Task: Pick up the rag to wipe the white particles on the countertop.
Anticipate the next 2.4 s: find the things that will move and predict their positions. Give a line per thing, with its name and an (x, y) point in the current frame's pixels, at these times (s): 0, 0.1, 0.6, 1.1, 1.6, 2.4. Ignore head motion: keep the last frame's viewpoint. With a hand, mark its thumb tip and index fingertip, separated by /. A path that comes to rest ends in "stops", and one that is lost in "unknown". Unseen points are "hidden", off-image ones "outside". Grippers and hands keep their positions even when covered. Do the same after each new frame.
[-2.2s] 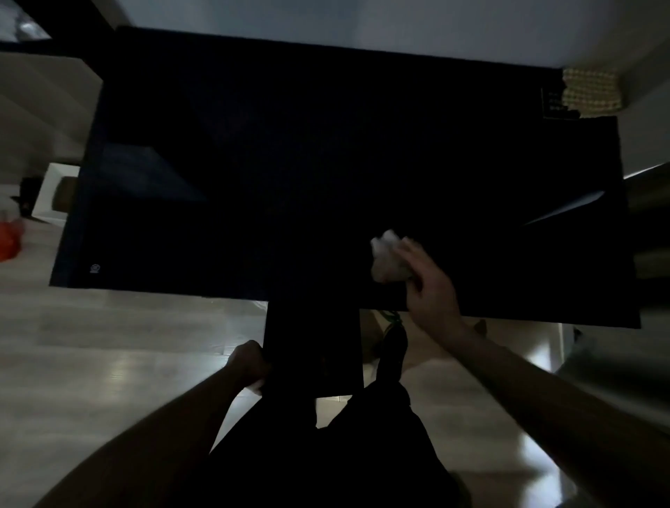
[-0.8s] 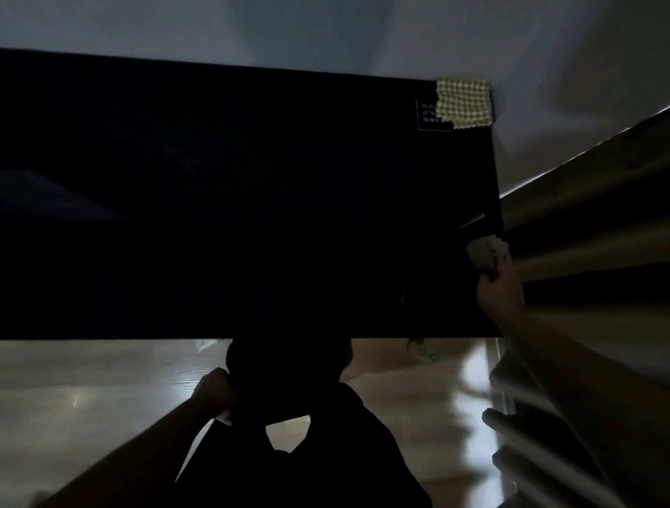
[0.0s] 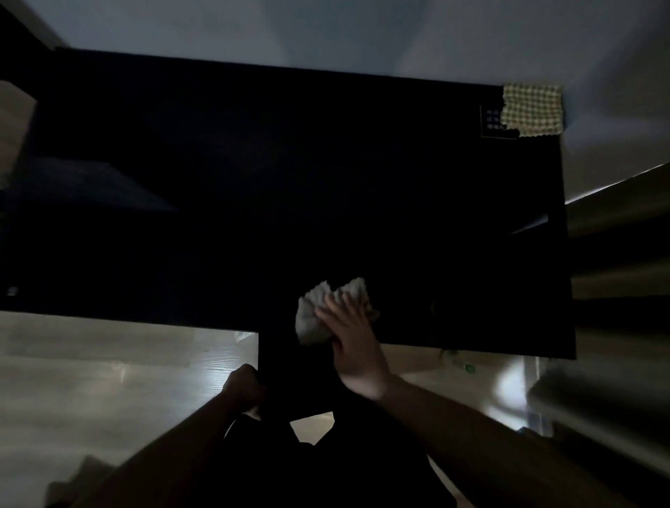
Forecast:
grey rag: (327, 309) (308, 339) (353, 270) (225, 332) (254, 311) (191, 250)
black square bin: (300, 375) (295, 381) (267, 379) (215, 377) (188, 384) (136, 374)
left hand: (263, 388)/(256, 397) (258, 388)/(252, 397) (218, 401)/(208, 407) (177, 402)/(170, 411) (134, 411)/(127, 421) (76, 394)/(71, 394)
right hand: (335, 335)/(318, 306) (323, 363)/(299, 337) (371, 285)/(369, 251) (242, 354)/(229, 328) (272, 318)/(272, 288) (180, 271)/(179, 243)

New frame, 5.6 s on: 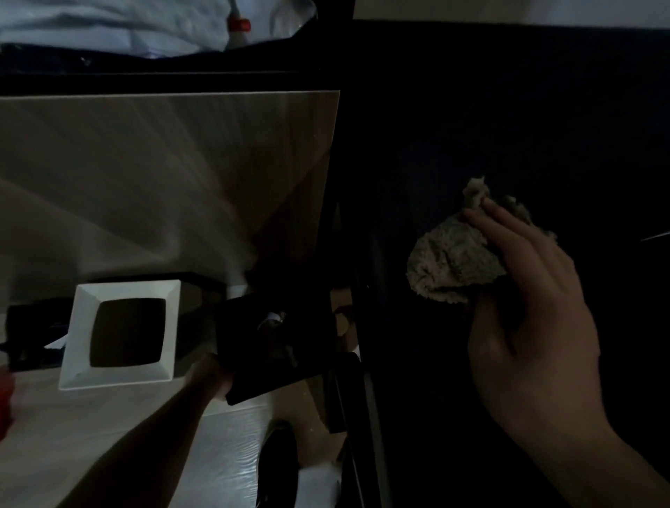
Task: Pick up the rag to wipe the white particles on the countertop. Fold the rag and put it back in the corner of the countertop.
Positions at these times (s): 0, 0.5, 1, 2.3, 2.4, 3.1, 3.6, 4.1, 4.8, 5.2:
grey rag: (466, 249) (465, 250) (460, 256) hidden hidden hidden hidden outside outside outside
right hand: (488, 296)/(470, 213) (489, 300)/(471, 213) (483, 307)/(487, 226) unknown

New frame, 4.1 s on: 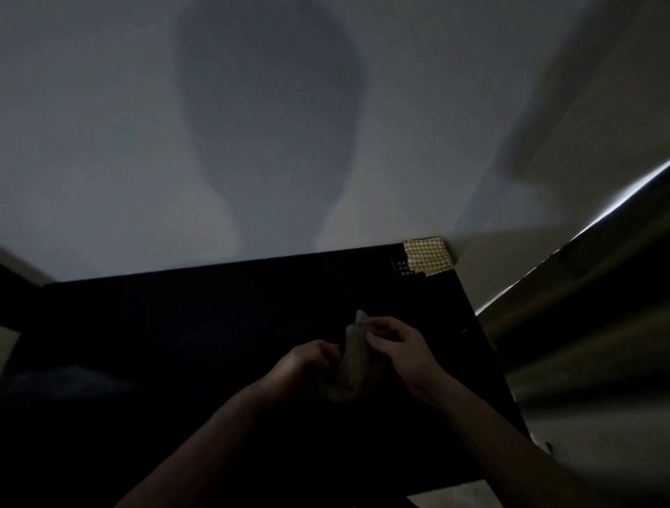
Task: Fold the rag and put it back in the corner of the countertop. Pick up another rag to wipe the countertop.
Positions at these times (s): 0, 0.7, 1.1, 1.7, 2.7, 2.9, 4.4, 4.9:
grey rag: (354, 362) (414, 321) (408, 323) (410, 316) (386, 358) (383, 361) (447, 309) (447, 309)
yellow checkered rag: (427, 256) (427, 256) (427, 256) (427, 256) (427, 256) (427, 256) (426, 253) (382, 296)
left hand: (329, 363)/(344, 361) (402, 314)/(405, 301) (401, 307)/(402, 304) (399, 339)/(403, 335) (355, 359)/(332, 348) (359, 365)/(337, 355) (356, 372)/(340, 319) (349, 374)/(338, 320)
right hand: (365, 336)/(362, 326) (438, 320)/(436, 293) (441, 310)/(432, 290) (451, 334)/(450, 334) (420, 335)/(428, 321) (417, 342)/(423, 337) (424, 271)/(435, 248) (387, 318)/(372, 302)

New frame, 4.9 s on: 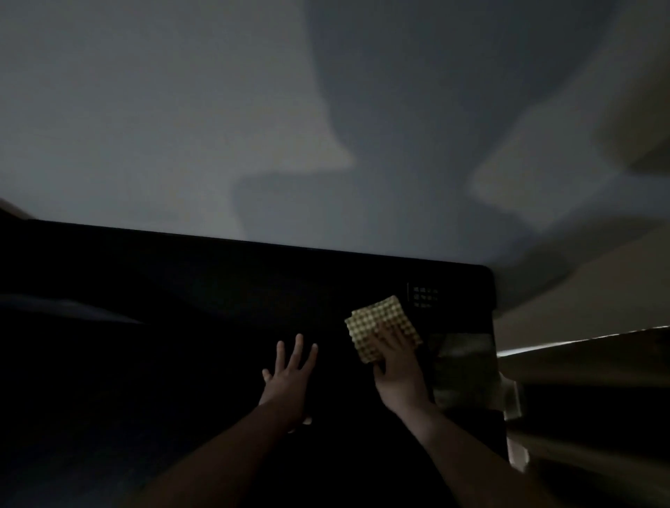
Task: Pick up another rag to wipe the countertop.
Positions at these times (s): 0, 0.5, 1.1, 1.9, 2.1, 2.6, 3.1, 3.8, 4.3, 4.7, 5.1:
yellow checkered rag: (381, 327) (324, 369) (114, 489) (129, 386) (114, 338) (52, 257) outside outside outside (11, 257) (34, 256)
left hand: (306, 421)/(315, 345) (195, 441)/(204, 390) outside/(23, 453) outside outside outside outside outside outside outside outside
right hand: (377, 362)/(365, 333) (305, 384)/(333, 350) outside/(114, 491) (119, 392)/(156, 361) (106, 346)/(140, 319) (45, 270)/(66, 246) outside outside/(7, 273) outside (44, 270)/(45, 253) (46, 274)/(55, 255)

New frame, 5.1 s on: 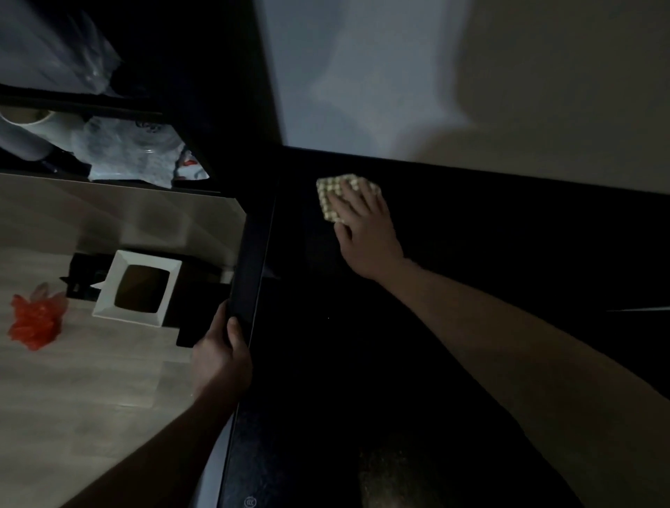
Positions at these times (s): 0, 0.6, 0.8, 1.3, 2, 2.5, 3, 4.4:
yellow checkered rag: (347, 199) (327, 427) (386, 286) (402, 194) (421, 435) (443, 187) (450, 214) (513, 235)
left hand: (233, 319)/(230, 299) (233, 319)/(227, 300) (233, 319)/(229, 301) (234, 320)/(231, 301) (259, 347)/(224, 327) stops
right hand: (340, 224)/(332, 197) (316, 398)/(307, 382) (415, 298)/(400, 272) (382, 217)/(384, 186) (435, 455)/(409, 433) (459, 203)/(447, 181) (433, 233)/(432, 204) (481, 247)/(487, 216)

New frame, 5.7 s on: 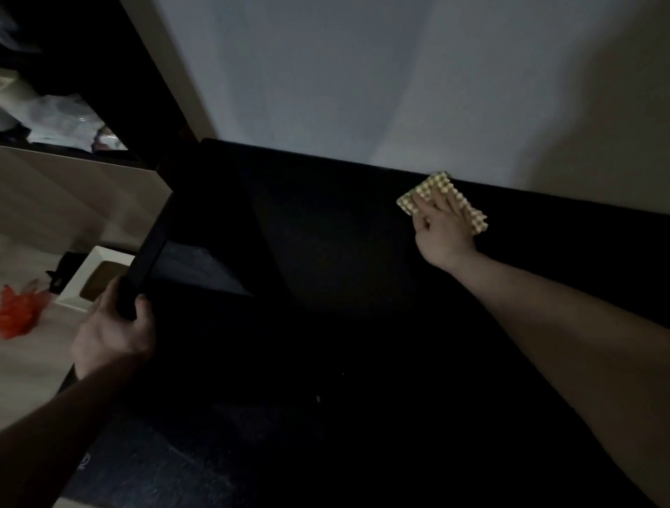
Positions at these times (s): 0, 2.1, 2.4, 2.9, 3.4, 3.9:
yellow checkered rag: (441, 204) (480, 221) (486, 230) (496, 412) (537, 459) (570, 218)
left hand: (142, 295)/(111, 276) (140, 288)/(123, 279) (142, 295)/(127, 286) (156, 307)/(129, 298) (432, 410)/(402, 367) (442, 400)/(405, 362)
right hand: (419, 214)/(415, 197) (452, 231)/(458, 207) (463, 242)/(463, 220) (479, 448)/(458, 400) (518, 444)/(500, 418) (563, 225)/(550, 210)

